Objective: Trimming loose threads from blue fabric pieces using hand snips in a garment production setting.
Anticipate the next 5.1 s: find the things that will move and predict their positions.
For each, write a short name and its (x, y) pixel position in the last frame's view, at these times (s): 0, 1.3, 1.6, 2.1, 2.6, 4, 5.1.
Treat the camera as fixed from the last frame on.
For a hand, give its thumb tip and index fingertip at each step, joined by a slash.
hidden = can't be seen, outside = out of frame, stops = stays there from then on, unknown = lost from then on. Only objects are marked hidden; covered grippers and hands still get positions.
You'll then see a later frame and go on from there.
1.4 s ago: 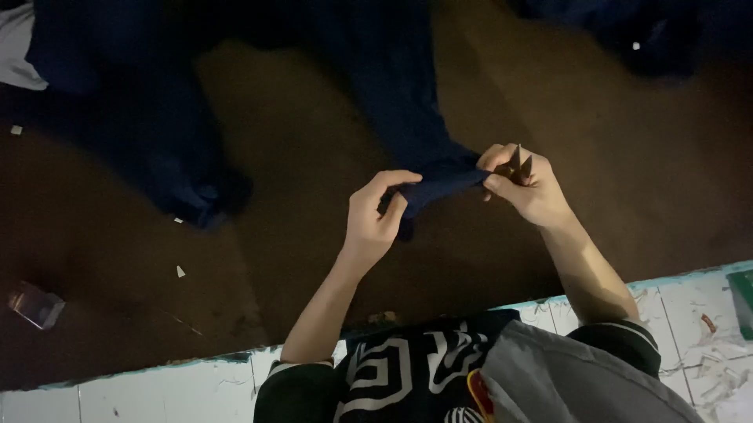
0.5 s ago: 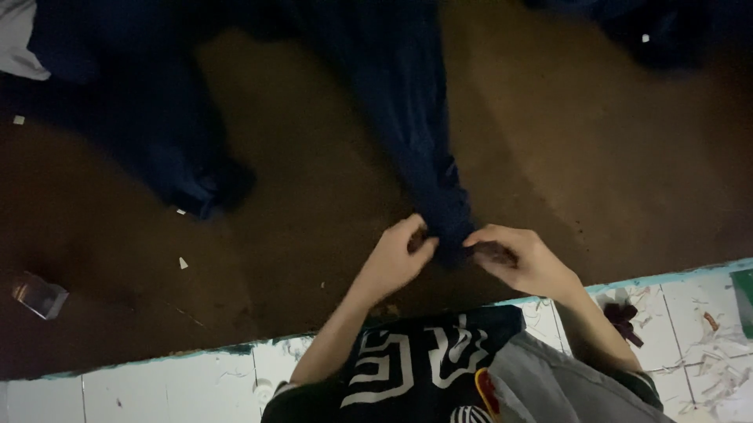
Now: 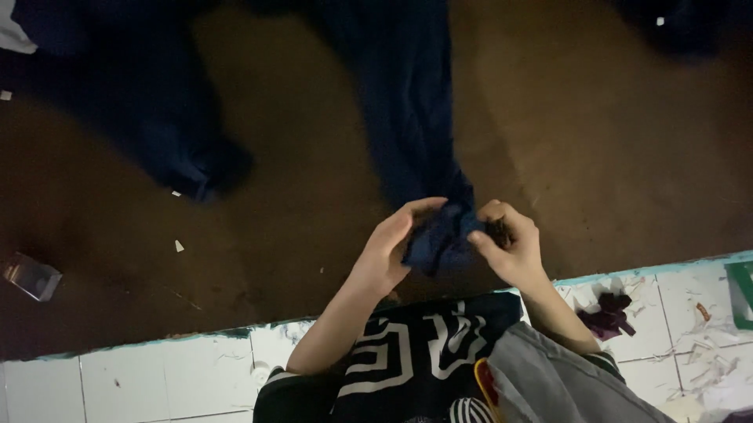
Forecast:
navy blue long-sleeved shirt: (402, 76) (405, 95) (407, 88) (408, 98) (406, 91) (406, 75) (365, 106)
metal thread snips: (499, 231) (553, 238) (546, 249) (510, 265) (496, 241) (483, 156) (501, 54)
left hand: (411, 216)/(444, 200) (377, 227)/(408, 225) (413, 218)/(413, 211) (455, 250)/(466, 239) (396, 214)/(402, 210) (301, 262)/(302, 241) (275, 207)/(275, 189)
right hand: (469, 232)/(479, 221) (516, 236)/(527, 229) (502, 248)/(517, 240) (490, 250)/(476, 253) (473, 242)/(487, 226) (459, 168)/(475, 147) (489, 67)/(486, 57)

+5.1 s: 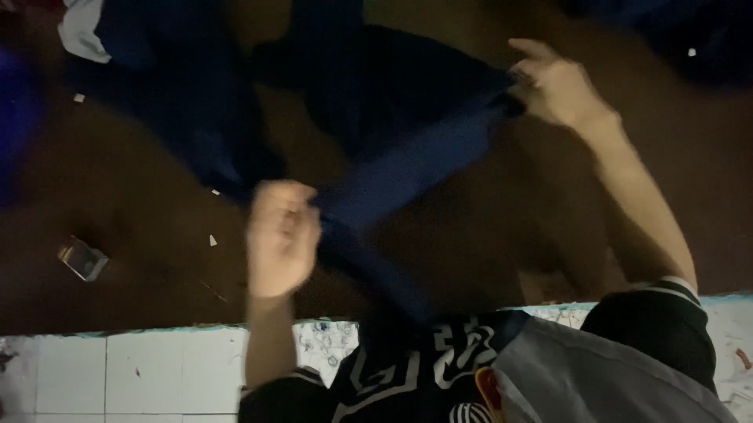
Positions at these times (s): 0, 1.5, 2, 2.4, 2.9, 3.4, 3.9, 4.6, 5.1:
navy blue long-sleeved shirt: (394, 123) (474, 155) (449, 173) (451, 173) (410, 108) outside (404, 122) (402, 123) (410, 126)
metal thread snips: (526, 80) (718, 60) (575, 158) (628, 161) (611, 172) (596, 181) (583, 189) (528, 226) (467, 222)
left hand: (307, 209)/(308, 193) (343, 207)/(341, 195) (346, 250)/(347, 238) (329, 259)/(322, 247) (106, 27)/(128, 4) (56, 104)/(31, 66) (295, 234)/(284, 219) (473, 232)/(470, 212) (392, 229)/(352, 228)
right hand: (514, 91)/(511, 82) (682, 42)/(683, 54) (561, 159)/(568, 151) (604, 155)/(626, 186) unknown

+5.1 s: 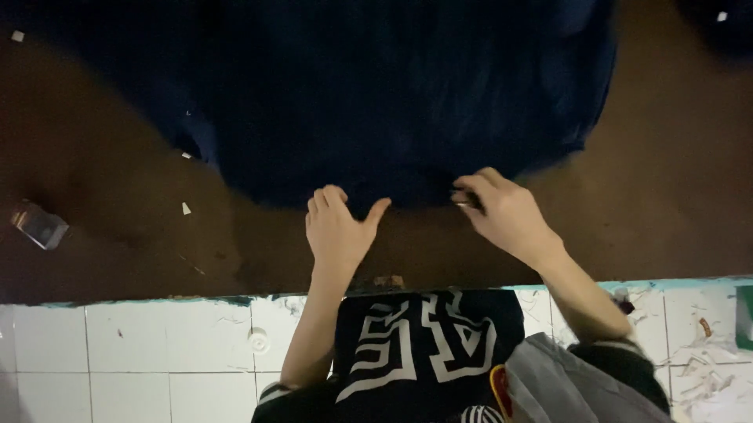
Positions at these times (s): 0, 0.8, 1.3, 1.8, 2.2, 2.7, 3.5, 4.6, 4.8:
metal thread snips: (469, 200) (442, 179) (439, 171) (476, 137) (471, 215) (450, 223) (461, 221) (457, 220) (465, 208)
left hand: (387, 204)/(343, 201) (376, 190)/(378, 196) (390, 199)/(394, 217) (409, 206)/(410, 192) (407, 202)/(413, 210) (415, 214)/(417, 222) (416, 214)/(418, 221) (394, 193)/(397, 198) (403, 189)/(407, 195)
right hand: (460, 203)/(458, 185) (419, 184)/(411, 150) (414, 184)/(413, 186) (460, 144)/(464, 120) (461, 229)/(472, 208) (448, 230)/(454, 219) (450, 229)/(454, 209) (443, 223)/(442, 215) (445, 216)/(442, 213)

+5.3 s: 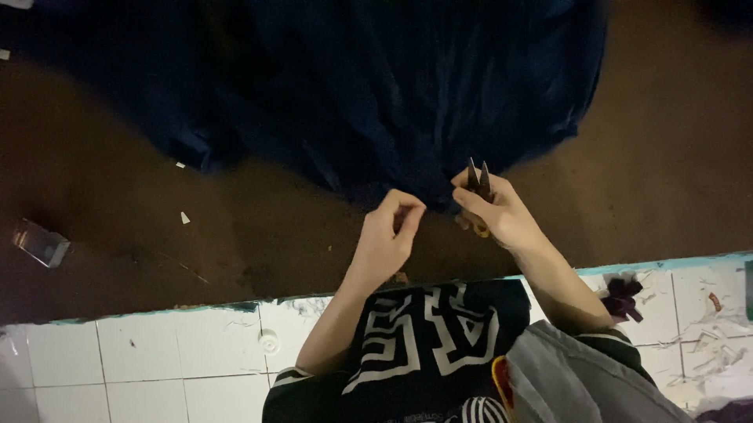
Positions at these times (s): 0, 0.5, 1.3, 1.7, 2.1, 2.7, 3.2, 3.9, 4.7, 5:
navy blue long-sleeved shirt: (418, 88) (416, 87) (422, 97) (422, 97) (423, 85) (411, 77) (409, 69) (413, 81) stops
metal thread snips: (479, 184) (470, 205) (472, 218) (550, 182) (477, 180) (519, 194) (521, 196) (511, 211) (514, 220) (511, 223)
left hand: (422, 212)/(423, 211) (417, 208)/(420, 214) (376, 225)/(381, 222) (376, 293)/(390, 280) (452, 221)/(466, 203) (475, 221)/(476, 181) (462, 200)/(450, 217) (461, 201)/(462, 218) (468, 206)/(463, 184) (458, 200)/(460, 199)
right hand: (452, 190)/(447, 200) (456, 209)/(457, 186) (462, 230)/(462, 218) (538, 193)/(543, 171) (459, 191)/(479, 172) (494, 188)/(497, 188) (496, 192)/(499, 181) (483, 201)/(483, 203) (499, 234)/(510, 207) (497, 237)/(510, 215)

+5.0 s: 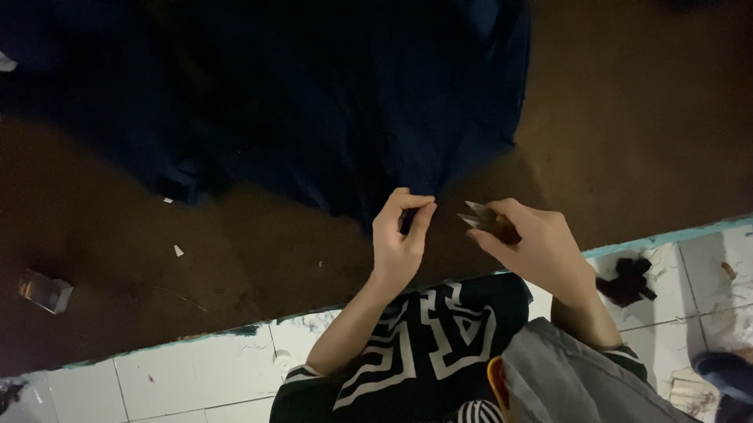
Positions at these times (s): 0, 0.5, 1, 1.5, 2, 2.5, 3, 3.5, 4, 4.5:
navy blue long-sleeved shirt: (371, 100) (374, 104) (375, 105) (369, 110) (380, 112) (387, 117) stops
metal thread snips: (488, 220) (462, 223) (497, 201) (503, 182) (581, 141) (588, 148) (440, 210) (450, 193) (464, 193) (445, 213)
left hand: (431, 204)/(433, 204) (426, 207)/(426, 213) (415, 217)/(416, 224) (340, 223)/(347, 197) (303, 226)/(311, 213) (302, 240)/(291, 219) (412, 218)/(412, 211) (421, 217)/(414, 187) (412, 198)/(414, 198) (418, 200)/(417, 203)
right hand: (476, 235)/(487, 212) (455, 234)/(469, 224) (488, 215)/(495, 209) (485, 189)/(486, 163) (572, 143)/(587, 138) (575, 147)/(576, 135) (446, 215)/(440, 202) (438, 191)/(434, 185) (444, 190)/(442, 181) (425, 213)/(423, 218)

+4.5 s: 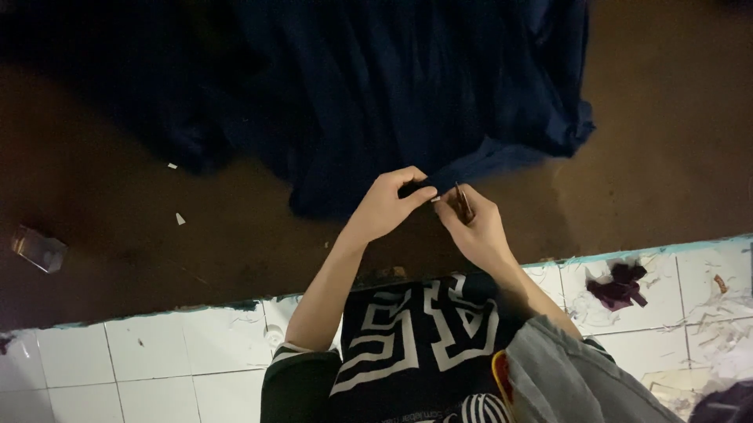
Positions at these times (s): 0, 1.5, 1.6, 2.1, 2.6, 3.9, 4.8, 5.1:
metal thread snips: (464, 203) (483, 207) (488, 200) (437, 242) (424, 255) (432, 226) (438, 220) (445, 210)
left hand: (438, 188)/(436, 191) (362, 188)/(373, 167) (332, 175)/(336, 158) (391, 211)/(371, 199) (370, 186)/(381, 197) (372, 191)/(381, 195) (401, 203)/(392, 197) (400, 206)/(393, 205)
right hand: (443, 201)/(440, 207) (462, 206)/(461, 201) (465, 196)/(460, 187) (447, 245)/(435, 231) (428, 257)/(411, 234) (425, 235)/(426, 234) (415, 228)/(422, 207) (419, 220)/(420, 208)

